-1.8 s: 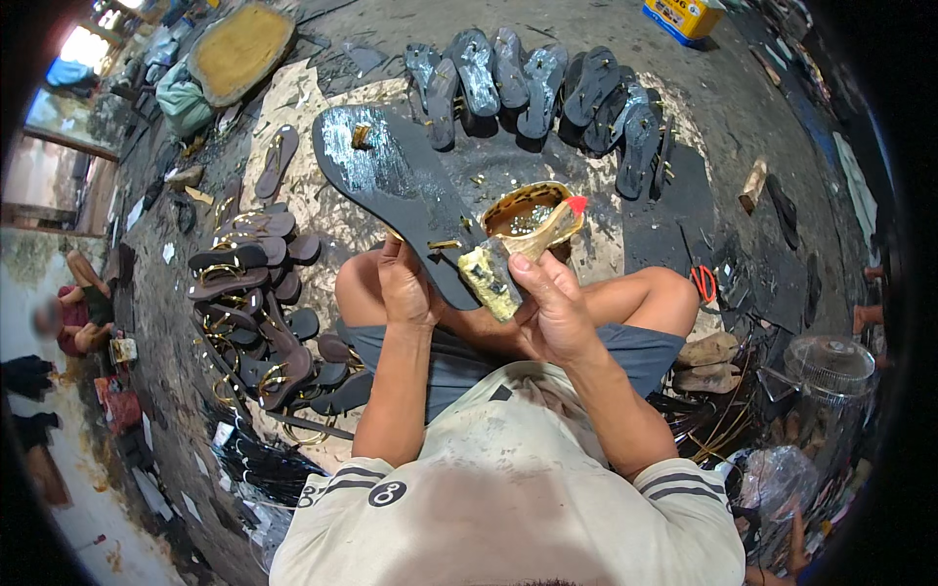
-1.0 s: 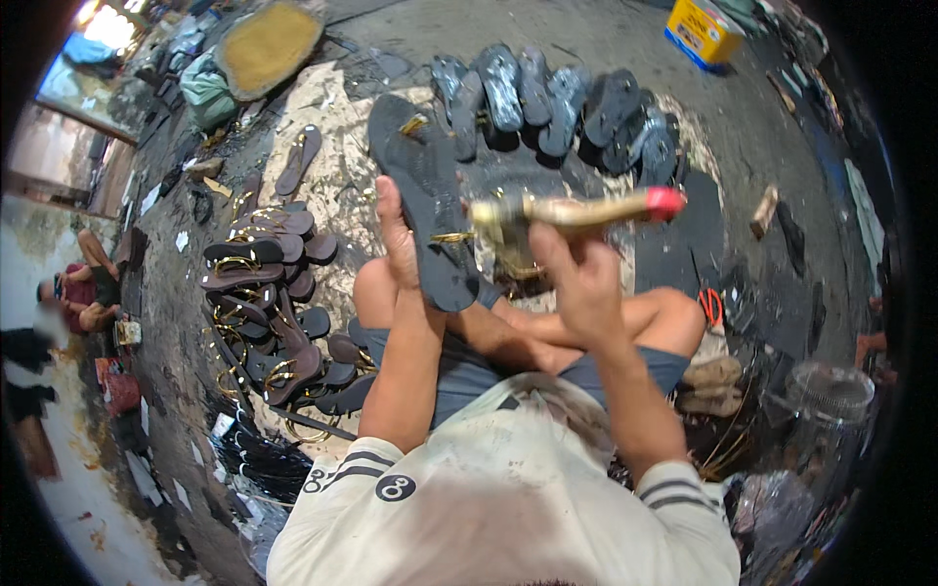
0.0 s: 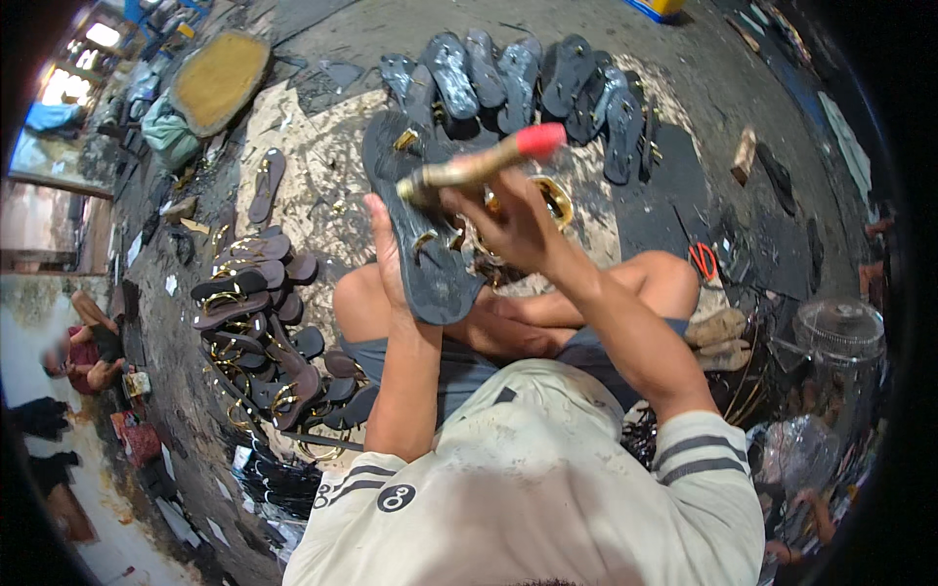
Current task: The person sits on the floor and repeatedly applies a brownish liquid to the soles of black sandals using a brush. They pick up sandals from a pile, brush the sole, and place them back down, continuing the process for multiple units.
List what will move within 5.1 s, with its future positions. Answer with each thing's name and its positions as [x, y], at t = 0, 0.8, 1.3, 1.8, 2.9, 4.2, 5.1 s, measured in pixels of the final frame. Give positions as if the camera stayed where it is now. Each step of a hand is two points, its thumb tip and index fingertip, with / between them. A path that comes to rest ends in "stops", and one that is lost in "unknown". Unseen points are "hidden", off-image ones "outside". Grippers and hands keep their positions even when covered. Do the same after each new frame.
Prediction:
wooden brush with red tip: [476, 164] [525, 226] [669, 224] [675, 206] [648, 189] [588, 181] [520, 188]
black-soled sandal with gold straps: [416, 220] [447, 211] [512, 146] [543, 73] stops
black-soled sandal with gold straps: hidden hidden hidden hidden hidden [414, 306] [467, 339]
left hand: [365, 201]/[414, 174] [406, 191]/[471, 184] [488, 120]/[521, 120] [260, 243]/[285, 250] [348, 206]/[364, 190] [372, 264]/[411, 249] [404, 308]/[472, 270]
right hand: [451, 204]/[451, 175] [495, 274]/[484, 244] [641, 231]/[631, 219] [673, 212]/[667, 207] [630, 194]/[626, 195] [552, 188]/[549, 187] [508, 207]/[516, 200]

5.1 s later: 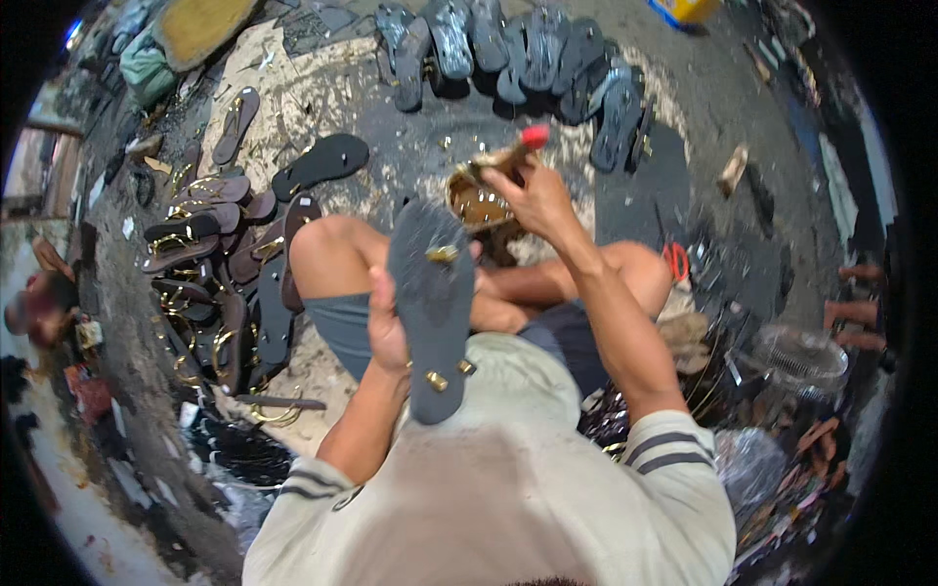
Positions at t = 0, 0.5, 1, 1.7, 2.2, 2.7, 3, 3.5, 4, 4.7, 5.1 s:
wooden brush with red tip: [506, 157] [566, 170] [486, 180] [483, 206] [637, 186] [490, 173] [554, 149] [666, 156] [449, 161] [477, 160] [529, 151]
black-soled sandal with gold straps: [432, 308] [397, 269] [390, 169] [398, 160] [497, 51] stops
black-soled sandal with gold straps: [321, 164] [321, 164] [321, 164] [321, 164] [321, 164] [323, 145] [301, 198] [323, 282] [401, 304] [431, 311] [414, 318]
left hand: [369, 269]/[445, 234] [350, 273]/[420, 252] [344, 161]/[413, 141] [349, 152]/[413, 135] [388, 59]/[367, 52] [298, 184]/[287, 170] [274, 285]/[259, 232] [357, 311]/[293, 238] [336, 270]/[394, 220] [349, 278]/[431, 252] [367, 316]/[426, 301]
right hand: [490, 174]/[498, 169] [562, 181]/[570, 176] [447, 224]/[448, 195] [451, 239]/[448, 203] [606, 185]/[611, 165] [492, 188]/[500, 175] [540, 160]/[543, 142] [654, 154]/[647, 146] [411, 202]/[413, 176] [459, 186]/[465, 170] [515, 164]/[518, 148]

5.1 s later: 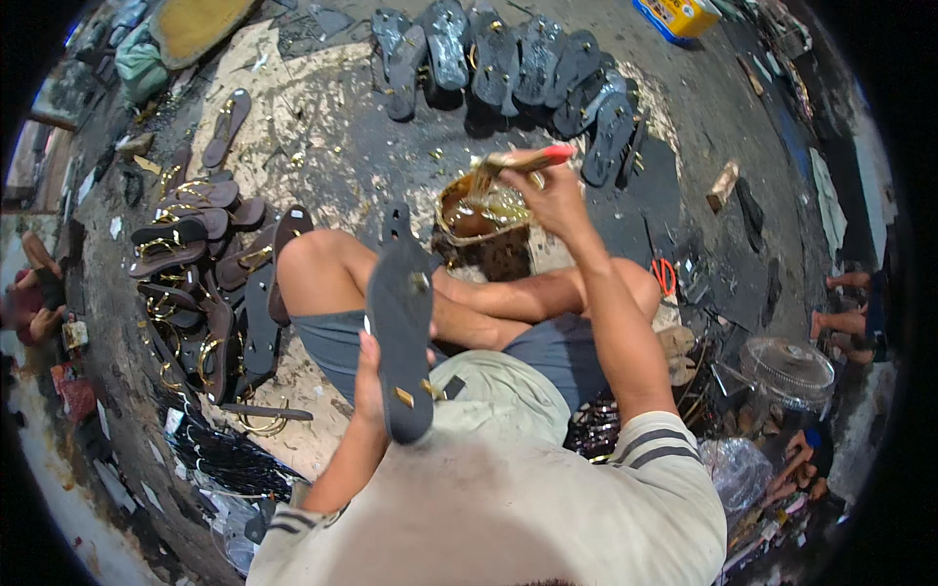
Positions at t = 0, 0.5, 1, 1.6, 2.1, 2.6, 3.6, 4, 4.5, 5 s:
wooden brush with red tip: [520, 163] [490, 225] [435, 194] [536, 263] [647, 229] [495, 185] [483, 191] [534, 161] [483, 215] [480, 187]
black-soled sandal with gold straps: [402, 337] [411, 203] [432, 226] [424, 148] [455, 32] stops
black-soled brown sandal with gold straps: [286, 256] [286, 256] [286, 256] [286, 256] [289, 242] [220, 257] [317, 331] [338, 329] [419, 292] [414, 294]
left hand: [355, 331]/[414, 316] [355, 180]/[415, 167] [367, 186]/[438, 174] [385, 105]/[429, 103] [296, 225]/[271, 207] [216, 251]/[183, 228] [256, 317]/[305, 284] [277, 298]/[331, 259] [358, 246]/[413, 223] [335, 256]/[401, 228]
right hand: [505, 176]/[509, 159] [453, 241]/[462, 219] [424, 226]/[417, 203] [499, 281]/[503, 257] [623, 229]/[625, 215] [495, 202]/[500, 191] [480, 202]/[478, 189] [519, 183]/[521, 164] [463, 228]/[467, 205] [433, 237]/[438, 206]

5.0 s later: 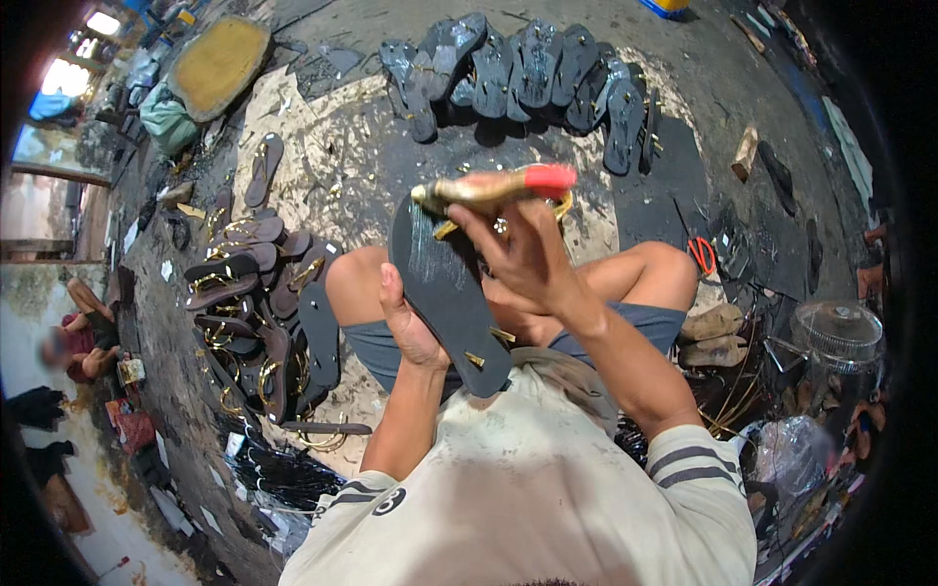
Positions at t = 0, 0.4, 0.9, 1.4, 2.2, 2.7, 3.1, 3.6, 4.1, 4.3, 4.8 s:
wooden brush with red tip: [491, 188] [521, 170] [588, 174] [510, 193] [505, 247] [655, 190] [624, 174] [517, 196] [648, 141] [610, 138] [450, 241]
black-soled brown sandal with gold straps: [447, 293] [449, 324] [441, 305] [438, 216] [427, 209] [516, 64] stops
black-soled brown sandal with gold straps: [319, 337] [319, 337] [319, 337] [319, 337] [319, 337] [321, 327] [322, 322] [297, 329] [345, 317] [341, 310] [412, 307]
left hand: [372, 267]/[428, 234] [381, 297]/[442, 268] [397, 302]/[448, 289] [377, 201]/[431, 179] [392, 195]/[444, 185] [396, 72]/[397, 71] [340, 326]/[300, 316] [280, 338]/[267, 308] [363, 300]/[308, 272] [315, 285]/[327, 265] [353, 281]/[391, 255]
right hand: [457, 238]/[455, 209] [507, 197]/[507, 183] [581, 195]/[585, 183] [472, 234]/[474, 209] [477, 279]/[472, 252] [618, 195]/[623, 173] [603, 180]/[599, 173] [521, 205]/[523, 194] [632, 150]/[631, 146] [591, 140]/[578, 139] [421, 273]/[416, 247]

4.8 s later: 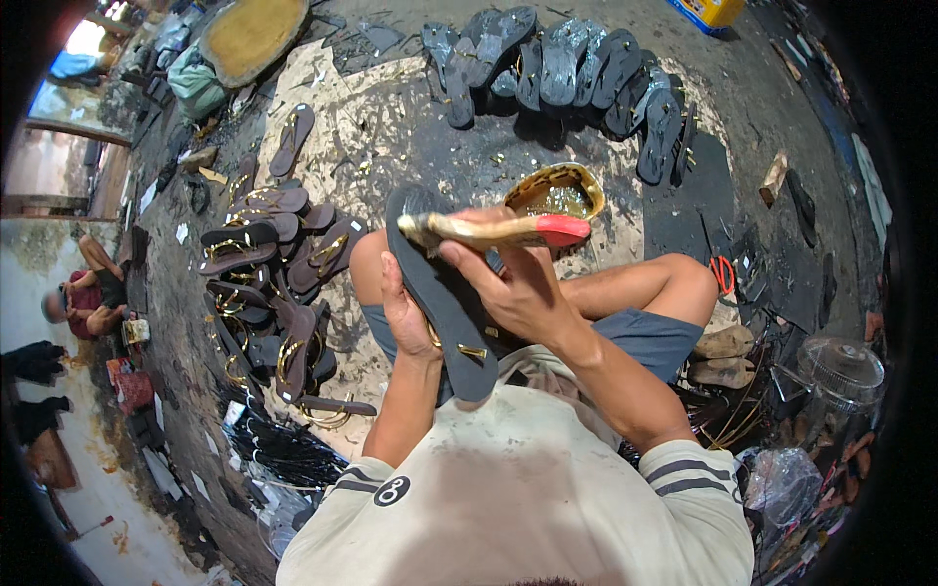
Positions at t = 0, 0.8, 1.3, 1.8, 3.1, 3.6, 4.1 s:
wooden brush with red tip: [491, 230] [508, 239] [545, 187] [655, 190] [567, 231] [755, 250] [716, 212]
black-soled brown sandal with gold straps: [443, 293] [462, 277] [451, 348] [444, 277] [485, 169] [661, 130] [661, 130]
left hand: [384, 260]/[427, 238] [399, 237]/[467, 207] [394, 326]/[462, 295] [400, 273]/[455, 250] [439, 157]/[502, 150] [578, 79]/[593, 99] [218, 228]/[238, 237]
right hand: [457, 259]/[455, 232] [482, 261]/[484, 233] [547, 202]/[552, 194] [649, 192]/[657, 188] [526, 260]/[527, 231] [723, 250]/[736, 227] [711, 217]/[703, 220]

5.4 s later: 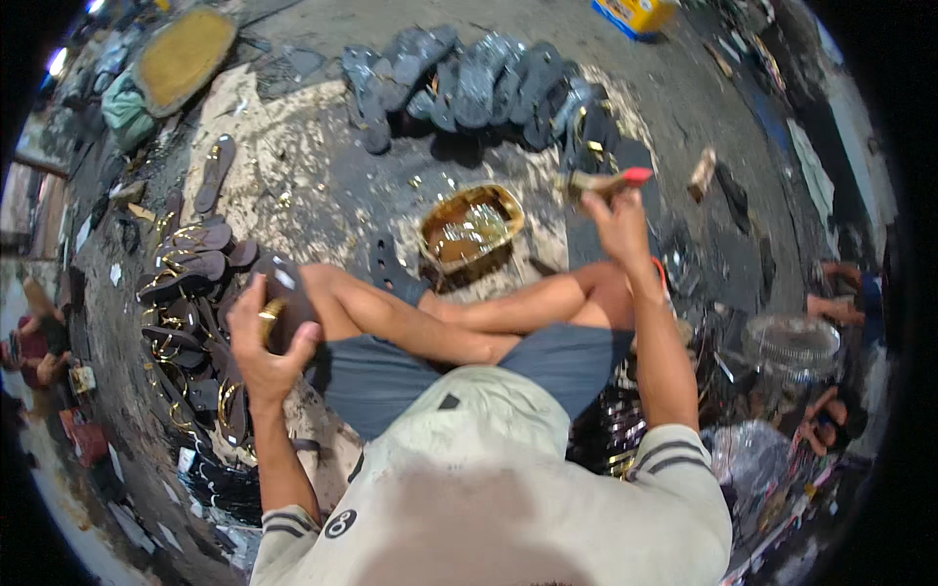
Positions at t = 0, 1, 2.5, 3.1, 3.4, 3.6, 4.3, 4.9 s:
wooden brush with red tip: [608, 183] [428, 263] [458, 206] [578, 182] [445, 225] [436, 283] [440, 186] [655, 243]
black-soled sandal with gold straps: [286, 305] [384, 324] [347, 313] [354, 241] [373, 243] [367, 235] [410, 245] [560, 95]
left hand: [312, 330]/[256, 279] [301, 275]/[374, 241] [324, 345]/[384, 305] [307, 233]/[357, 213] [310, 225]/[359, 202] [321, 218]/[379, 200] [347, 217]/[401, 198] [502, 81]/[513, 99]
right hand: [583, 204]/[587, 191] [390, 291]/[391, 260] [469, 225]/[471, 213] [534, 195]/[527, 198] [409, 266]/[416, 235] [405, 301]/[399, 273] [409, 255]/[399, 225] [616, 256]/[625, 229]

